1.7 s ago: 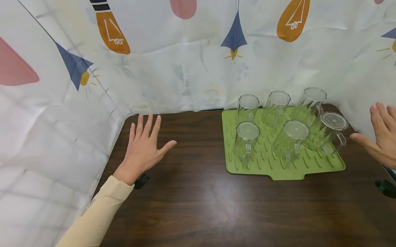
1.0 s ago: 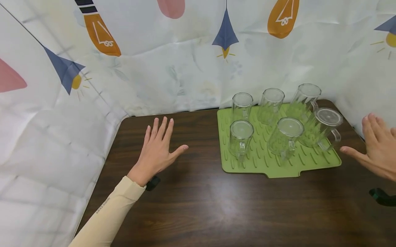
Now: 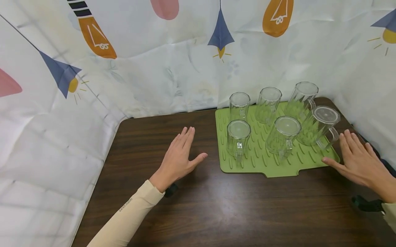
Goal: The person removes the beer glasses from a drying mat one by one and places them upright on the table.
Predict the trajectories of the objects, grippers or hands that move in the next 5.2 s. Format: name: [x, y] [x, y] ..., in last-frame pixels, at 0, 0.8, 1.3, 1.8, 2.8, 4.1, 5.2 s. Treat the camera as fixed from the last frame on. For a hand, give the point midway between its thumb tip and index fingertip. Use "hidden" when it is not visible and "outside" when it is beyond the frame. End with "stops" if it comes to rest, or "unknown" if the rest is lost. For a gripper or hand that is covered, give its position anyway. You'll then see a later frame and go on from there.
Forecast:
left hand: [194, 142] [216, 153] [226, 158] [229, 158] [235, 158] [239, 156] [240, 157]
right hand: [331, 146] [322, 150] [318, 151] stops

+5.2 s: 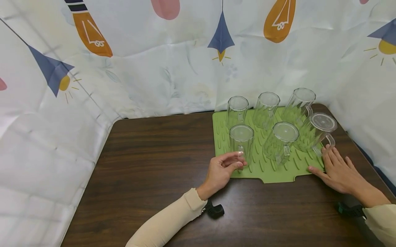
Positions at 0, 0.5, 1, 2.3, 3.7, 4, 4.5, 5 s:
clear glass beer mug: [241, 143] [241, 143] [242, 142] [241, 139] [227, 139] [225, 139] [223, 137] [222, 136]
left hand: [238, 161] [237, 163] [237, 163] [234, 161] [217, 159] [213, 160] [212, 157] [212, 156]

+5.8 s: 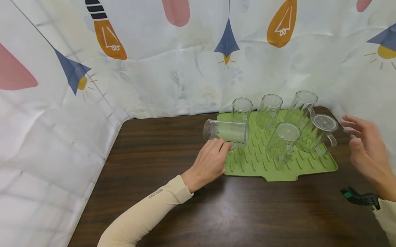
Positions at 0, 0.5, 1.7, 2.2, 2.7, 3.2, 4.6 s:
clear glass beer mug: [226, 132] [225, 131] [226, 134] [227, 136] [226, 139] stops
left hand: [219, 150] [217, 152] [221, 155] [219, 159] stops
right hand: [344, 124] [323, 121] [256, 133] [247, 138] [240, 141] [236, 143] [236, 144]

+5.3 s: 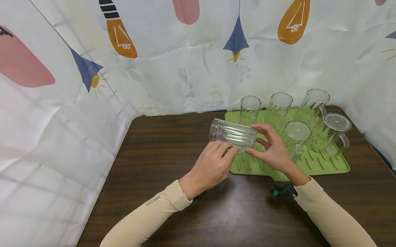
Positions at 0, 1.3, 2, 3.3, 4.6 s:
clear glass beer mug: [233, 134] [238, 126] [239, 125] [236, 125] [229, 122]
left hand: [229, 152] [213, 141] [217, 138] [216, 137] [208, 137]
right hand: [245, 139] [252, 131] [252, 129] [250, 130] [256, 122]

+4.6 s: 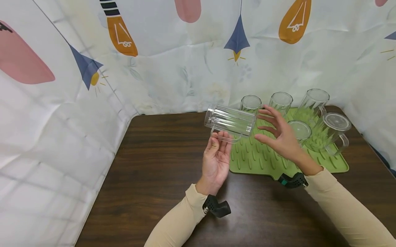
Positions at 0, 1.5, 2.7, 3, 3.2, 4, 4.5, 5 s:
clear glass beer mug: [231, 121] [213, 114] [212, 112] [212, 112] stops
left hand: [209, 136] [203, 127] [205, 123] [207, 122] stops
right hand: [257, 121] [354, 104] [346, 147] [339, 152] [337, 154] [326, 156] [325, 156] unknown

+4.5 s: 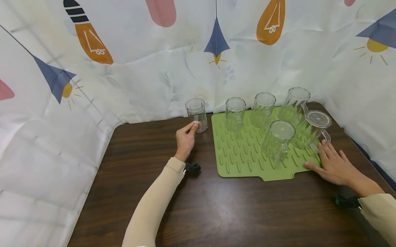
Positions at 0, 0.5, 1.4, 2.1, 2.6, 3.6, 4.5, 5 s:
left hand: [192, 123] [194, 125] [190, 123] [192, 119] [209, 125] [248, 149] [279, 155] [286, 157]

